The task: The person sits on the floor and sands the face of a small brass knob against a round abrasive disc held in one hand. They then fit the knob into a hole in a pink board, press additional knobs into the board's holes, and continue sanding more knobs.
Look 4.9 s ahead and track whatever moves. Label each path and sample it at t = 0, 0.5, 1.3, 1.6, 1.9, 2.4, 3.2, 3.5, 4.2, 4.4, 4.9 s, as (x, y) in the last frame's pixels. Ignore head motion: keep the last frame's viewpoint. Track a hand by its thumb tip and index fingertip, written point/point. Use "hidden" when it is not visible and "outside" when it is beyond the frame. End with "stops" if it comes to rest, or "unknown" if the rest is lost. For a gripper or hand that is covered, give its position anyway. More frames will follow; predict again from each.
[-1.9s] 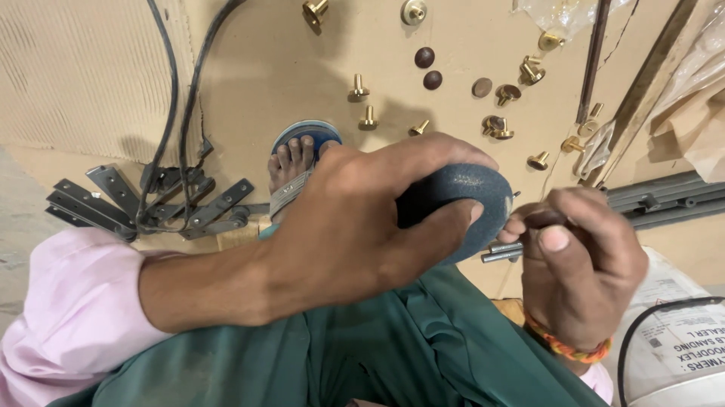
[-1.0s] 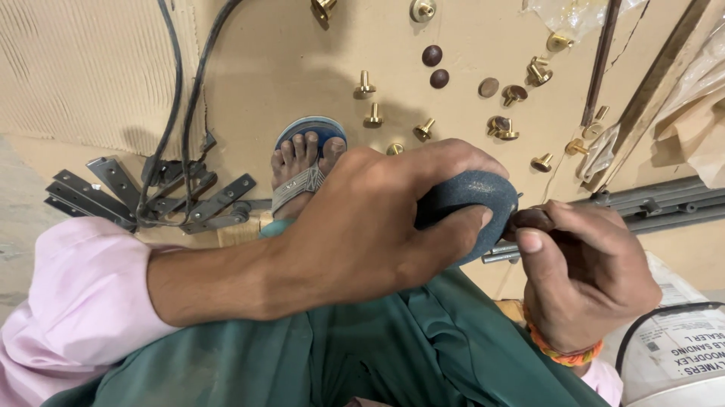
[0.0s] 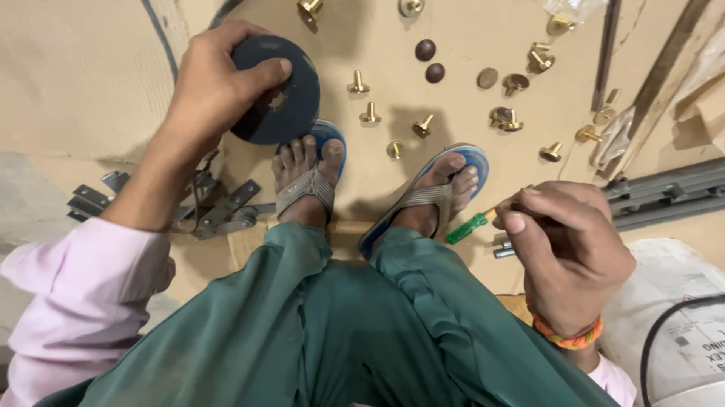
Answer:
round brown wooden cap: (517, 208) (508, 193) (497, 173) (491, 176) (494, 186) (491, 200) (493, 208) (495, 211) (489, 223) stops
small brass knob: (423, 127) (423, 127) (454, 150) (481, 166) (490, 175) (488, 190) (486, 199) (491, 202) (491, 214) stops
left hand: (284, 67)/(276, 43) (283, 76)/(262, 42) (451, 154)/(457, 142) (462, 171)/(488, 150) (465, 179)/(495, 160) (460, 206)/(490, 179) (456, 201)/(491, 184) (465, 222)/(493, 190) (473, 235)/(499, 198) (475, 235)/(501, 196) (480, 236)/(502, 203)
right hand: (513, 216)/(531, 197) (512, 192)/(522, 183) (497, 183)/(513, 170) (496, 188)/(512, 173) (500, 190)/(519, 170) (477, 206)/(519, 188) (484, 212)/(524, 192) (477, 218)/(519, 202) (501, 230)/(533, 217) (502, 229)/(544, 215) (500, 233)/(550, 234)

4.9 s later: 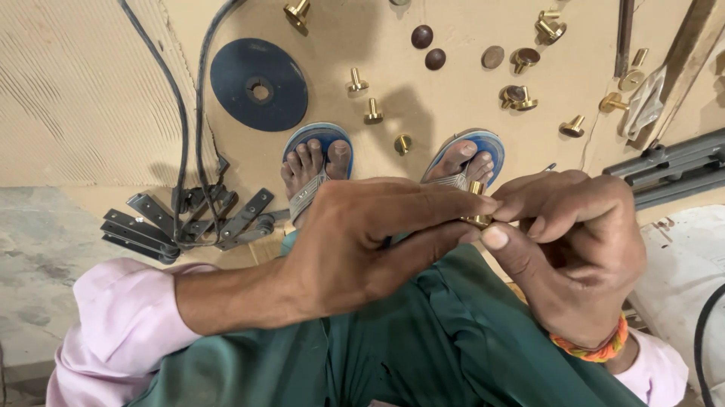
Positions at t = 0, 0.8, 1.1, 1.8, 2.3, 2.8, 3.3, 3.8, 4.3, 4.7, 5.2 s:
round brown wooden cap: (477, 224) (472, 208) (471, 210) (477, 202) (480, 216) (483, 224) (487, 225) (478, 194) (481, 182) (478, 190) (471, 198)
small brass knob: (477, 211) (473, 199) (471, 202) (476, 195) (479, 203) (482, 208) (484, 209) (473, 185) (474, 176) (476, 186) (469, 190)
left hand: (461, 238)/(483, 201) (462, 217)/(478, 183) (448, 213)/(478, 185) (457, 193)/(486, 183) (462, 229)/(481, 190) (464, 238)/(480, 210) (465, 237)/(484, 203) (441, 202)/(476, 164) (440, 187)/(471, 159) (436, 180)/(479, 172) (432, 191)/(470, 171)
right hand: (492, 230)/(547, 228) (490, 214)/(534, 201) (517, 217)/(527, 189) (516, 211)/(511, 183) (493, 221)/(515, 200) (491, 228)/(538, 218) (489, 229)/(552, 235) (503, 192)/(526, 163) (524, 179)/(508, 171) (528, 200)/(510, 185) (505, 223)/(509, 187)

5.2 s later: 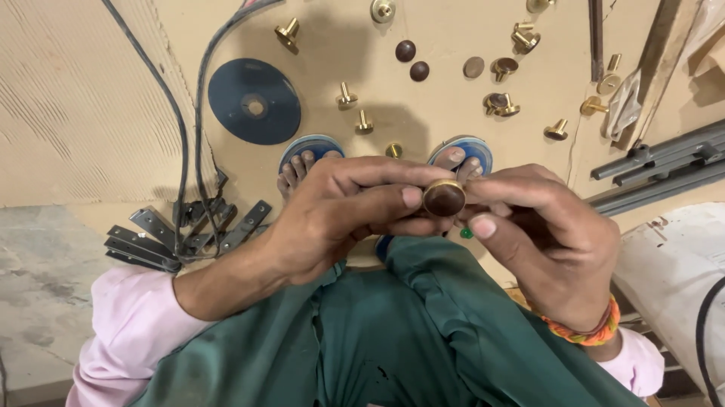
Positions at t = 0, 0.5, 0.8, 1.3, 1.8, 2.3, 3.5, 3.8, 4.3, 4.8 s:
round brown wooden cap: (444, 200) (450, 195) (456, 190) (453, 197) (454, 200) (451, 201) (482, 147) (495, 103) hidden hidden
small brass knob: (444, 192) (447, 185) (451, 185) (449, 192) (449, 196) (442, 192) (419, 105) stops
thin dark brown stick: (596, 41) (596, 41) (596, 41) (596, 41) (596, 41) (596, 41) (596, 41) (596, 41) outside (571, 11)
left hand: (406, 195)/(443, 174) (413, 199)/(446, 164) (420, 208)/(445, 167) (421, 213)/(440, 178) (418, 218)/(440, 186) (412, 211)/(432, 180) (460, 148)/(476, 125) (479, 114)/(491, 86) unknown
right hand: (479, 222)/(478, 188) (469, 226)/(482, 182) (462, 221)/(488, 171) (440, 221)/(490, 180) (444, 220)/(491, 186) (436, 215)/(474, 183) (479, 158)/(494, 157) (501, 131)/(522, 118) (574, 29)/outside (573, 41)/(586, 20)

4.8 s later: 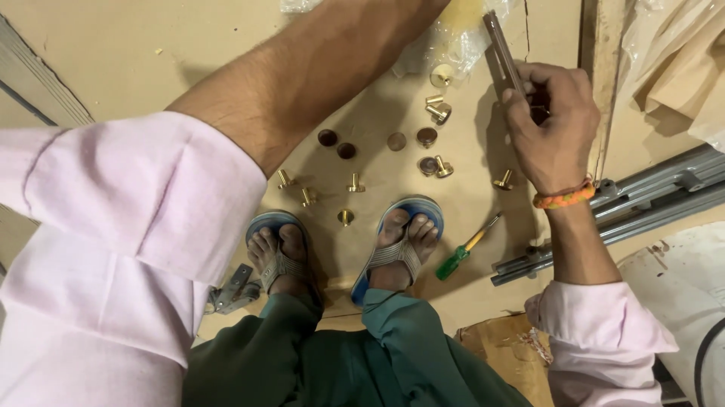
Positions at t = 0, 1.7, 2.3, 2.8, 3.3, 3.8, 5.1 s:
round brown wooden cap: hidden hidden (428, 115) (446, 134) (454, 146) stops
thin dark brown stick: (510, 70) (539, 87) (557, 94) (511, 193) (508, 194) (511, 197) (512, 191)
right hand: (515, 96)/(523, 78) (548, 95)/(544, 75) (559, 112)/(561, 88) (527, 214)/(524, 183) (517, 213)/(527, 189) (520, 207)/(535, 188) (528, 198)/(537, 193)

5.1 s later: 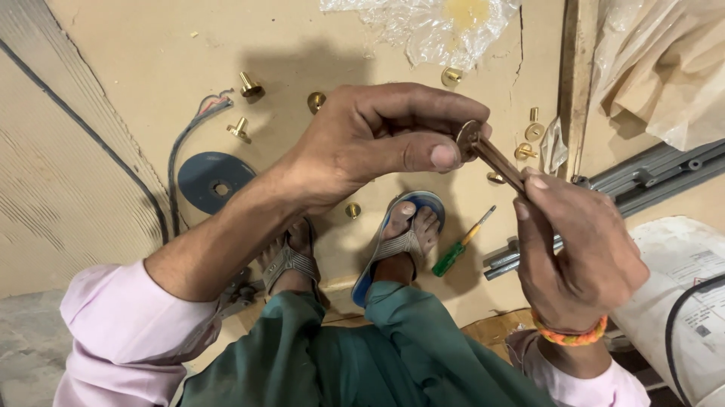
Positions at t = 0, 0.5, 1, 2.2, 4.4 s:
thin dark brown stick: (515, 183) (520, 191) (516, 189) (526, 192) (537, 116)
right hand: (530, 190)/(540, 184) (523, 203)/(539, 200) (525, 198)/(541, 196) (527, 202)/(543, 199) (540, 128)/(542, 115)

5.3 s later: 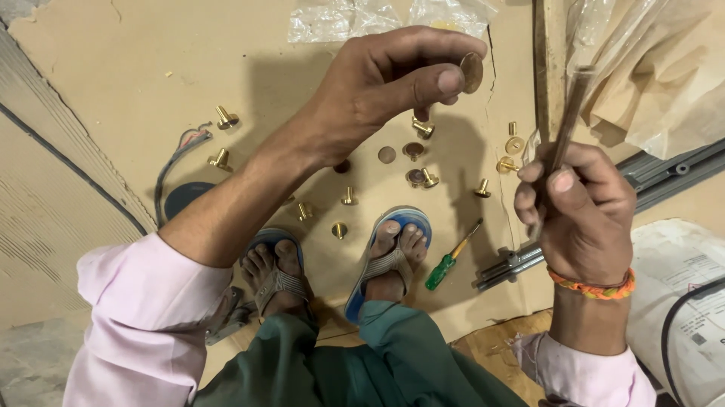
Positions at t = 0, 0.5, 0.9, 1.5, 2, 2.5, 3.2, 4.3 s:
round brown wooden cap: (470, 72) (485, 80) (490, 84) (487, 87) (490, 93) (490, 92) (489, 93) (483, 96)
thin dark brown stick: (561, 149) (542, 146) (540, 138) (542, 145) (546, 152) (545, 156) (536, 141) (547, 157)
left hand: (452, 81)/(474, 54) (465, 93)/(487, 59) (473, 97)/(497, 63) (469, 101)/(494, 66) (471, 105)/(496, 72) (469, 106)/(491, 74) stops
right hand: (565, 174)/(547, 156) (539, 164)/(564, 152) (536, 160)/(564, 139) (545, 159)/(565, 150) (546, 160)/(566, 155) (542, 162)/(564, 159) (535, 165)/(558, 144) (541, 175)/(559, 155)

